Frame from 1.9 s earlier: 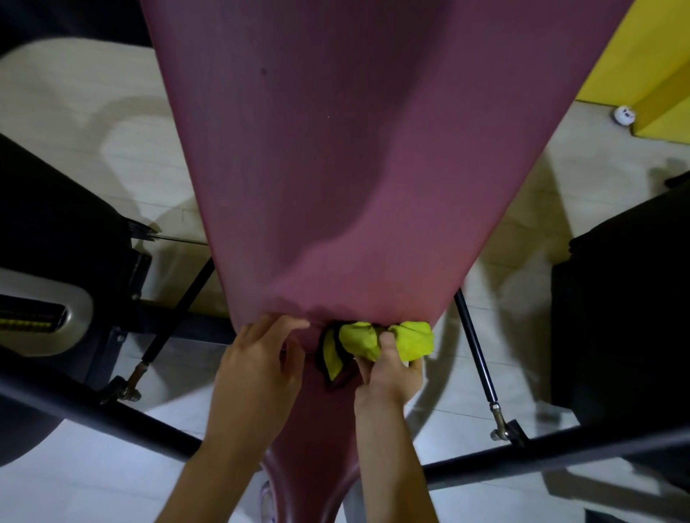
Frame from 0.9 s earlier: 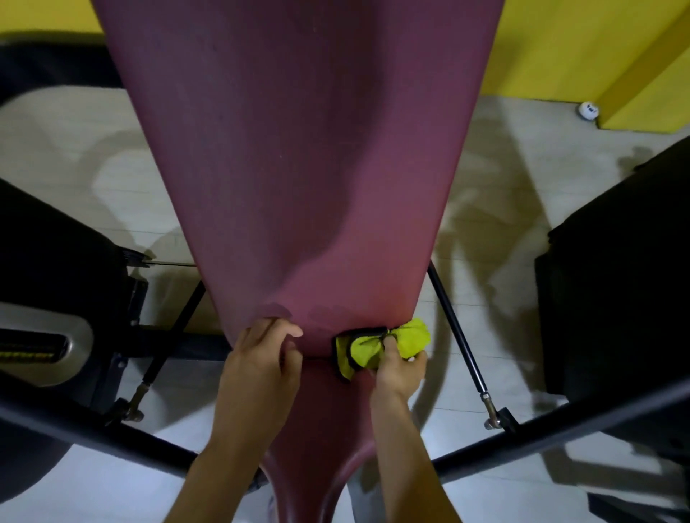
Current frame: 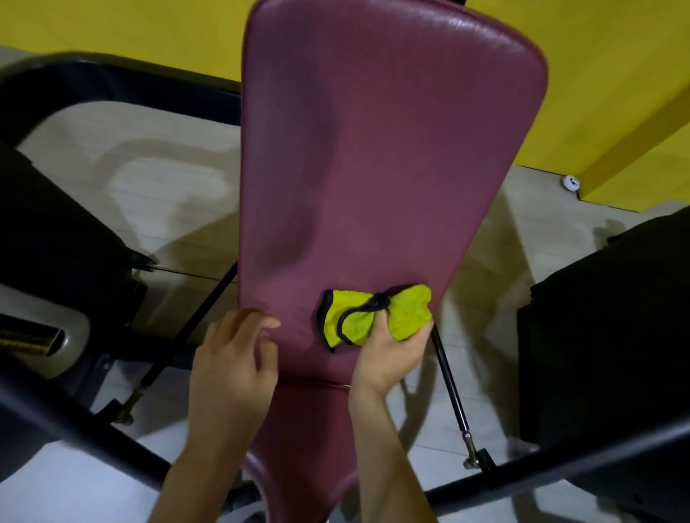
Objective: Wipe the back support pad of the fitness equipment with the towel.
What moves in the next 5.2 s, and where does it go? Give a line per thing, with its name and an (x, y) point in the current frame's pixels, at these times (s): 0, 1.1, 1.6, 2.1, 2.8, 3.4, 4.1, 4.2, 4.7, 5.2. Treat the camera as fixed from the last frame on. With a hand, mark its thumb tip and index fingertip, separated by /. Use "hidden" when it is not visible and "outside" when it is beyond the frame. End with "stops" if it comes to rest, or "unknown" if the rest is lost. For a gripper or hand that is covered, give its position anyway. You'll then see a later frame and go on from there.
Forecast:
yellow-green towel with black trim: (374, 314) (308, 323) (288, 330) (271, 337) (336, 32) outside (407, 150) (420, 230) (454, 163) (471, 91)
left hand: (264, 341)/(275, 327) (209, 330)/(221, 312) (137, 334)/(150, 313) (124, 367)/(141, 349) (164, 177)/(184, 162) (188, 191)/(200, 180) (288, 199)/(288, 159) (296, 201)/(296, 162) (298, 211)/(305, 165) (293, 197)/(288, 160)
right hand: (383, 306)/(411, 304) (309, 313)/(324, 306) unknown

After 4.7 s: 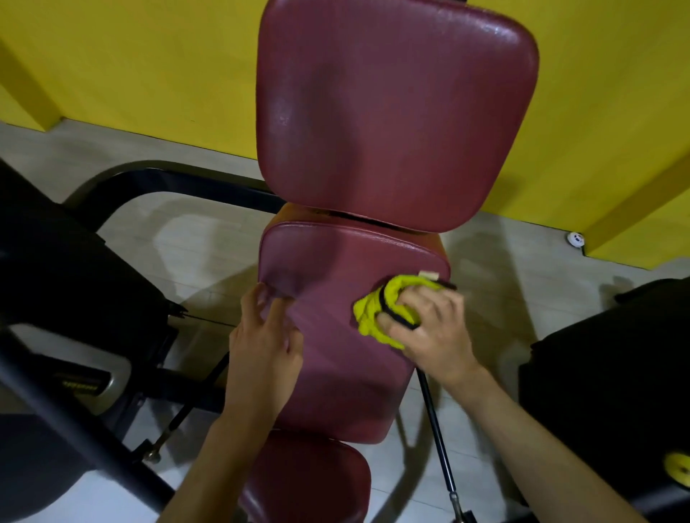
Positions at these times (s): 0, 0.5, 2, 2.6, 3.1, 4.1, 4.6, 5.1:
yellow-green towel with black trim: (396, 307) (395, 279) (293, 516) outside outside outside outside (252, 496)
left hand: (292, 334)/(297, 304) (288, 327)/(286, 301) outside outside outside outside outside outside
right hand: (384, 312)/(377, 310) (378, 279)/(370, 278) (303, 512)/(289, 486) outside outside outside outside (231, 521)/(232, 520)

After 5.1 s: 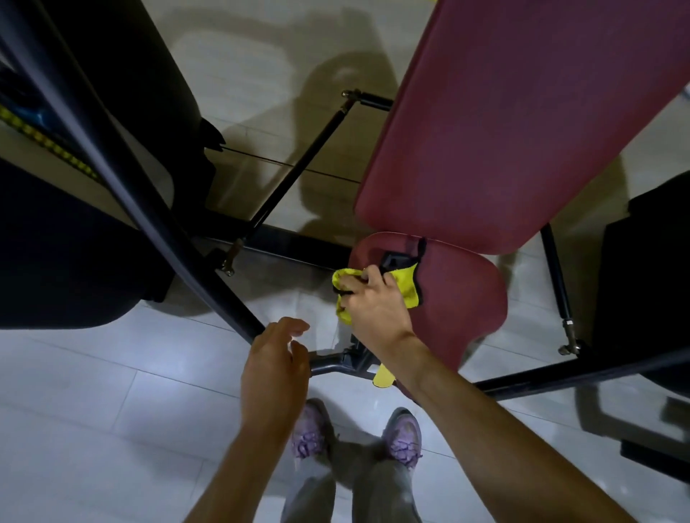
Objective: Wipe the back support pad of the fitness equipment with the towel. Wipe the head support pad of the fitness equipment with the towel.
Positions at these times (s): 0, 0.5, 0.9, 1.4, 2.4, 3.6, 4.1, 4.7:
yellow-green towel with black trim: (377, 286) (430, 405) outside hidden hidden hidden hidden hidden
left hand: (296, 342)/(306, 325) (326, 386)/(333, 367) outside/(408, 520) unknown
right hand: (356, 309)/(354, 310) (397, 426)/(396, 410) outside unknown

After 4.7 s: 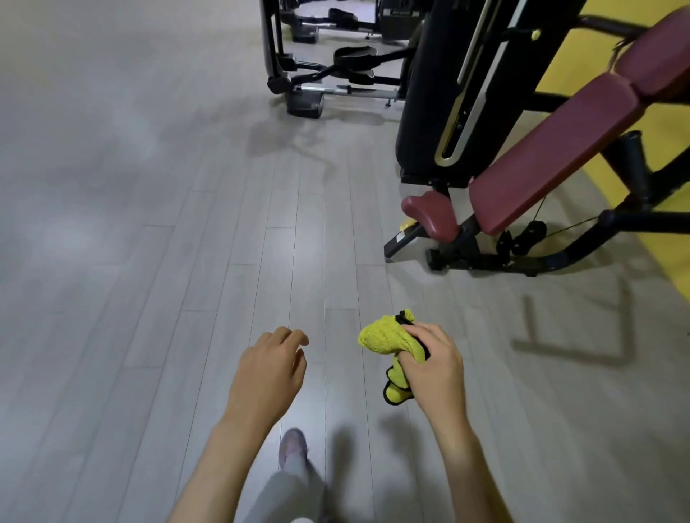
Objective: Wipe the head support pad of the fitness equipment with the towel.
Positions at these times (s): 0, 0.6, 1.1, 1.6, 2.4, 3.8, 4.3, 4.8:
yellow-green towel with black trim: (392, 347) (405, 190) (439, 134) (427, 140) (409, 201) (428, 198) (447, 206) (445, 200)
left hand: (297, 356)/(302, 345) (355, 172)/(360, 172) (387, 122)/(391, 122) (398, 119)/(402, 123) (400, 178)/(402, 181) (419, 183)/(422, 185) (424, 187)/(426, 189) (424, 191)/(427, 194)
right hand: (407, 356)/(396, 329) (414, 195)/(412, 182) (444, 136)/(448, 127) (429, 144)/(432, 135) (403, 205)/(413, 197) (426, 200)/(433, 195) (452, 206)/(457, 204) (444, 194)/(448, 194)

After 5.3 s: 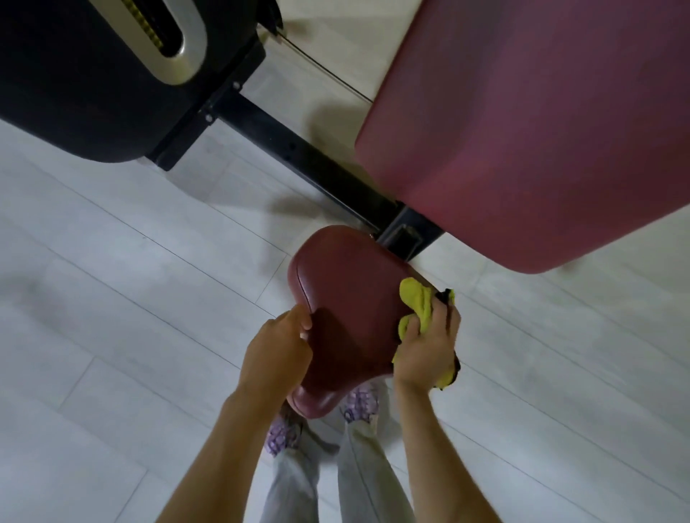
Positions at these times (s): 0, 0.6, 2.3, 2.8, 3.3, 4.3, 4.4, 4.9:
yellow-green towel with black trim: (425, 320) (390, 305) (365, 396) (331, 426) (291, 462) (298, 329) (300, 306) (288, 260)
left hand: (287, 339)/(309, 322) (284, 356)/(313, 333) (273, 357)/(310, 333) (272, 347)/(307, 329) (178, 381)/(201, 362) (183, 429)/(204, 399) (197, 414)/(213, 387) (244, 371)/(265, 349)
right hand: (412, 322)/(426, 300) (381, 303)/(392, 275) (373, 398)/(387, 392) unknown

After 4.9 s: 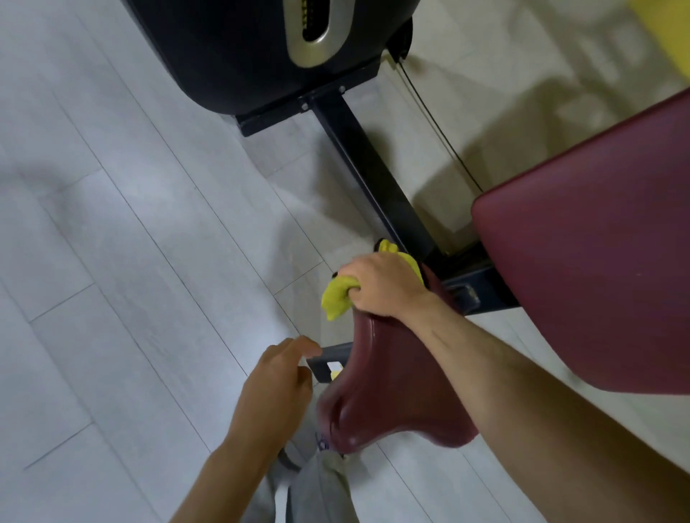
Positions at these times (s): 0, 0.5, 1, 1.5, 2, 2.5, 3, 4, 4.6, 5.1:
yellow-green towel with black trim: (369, 277) (425, 258) (489, 340) (465, 304) (494, 426) (379, 464) outside hidden hidden hidden
left hand: (294, 373)/(325, 359) (348, 354)/(366, 346) (342, 356)/(367, 349) (347, 355)/(370, 350) (347, 360)/(366, 348) (294, 378)/(325, 358) unknown
right hand: (354, 290)/(354, 291) (435, 262)/(426, 261) (499, 346)/(487, 338) (476, 311)/(468, 303) (497, 440)/(499, 427) (386, 473)/(385, 466) outside unknown

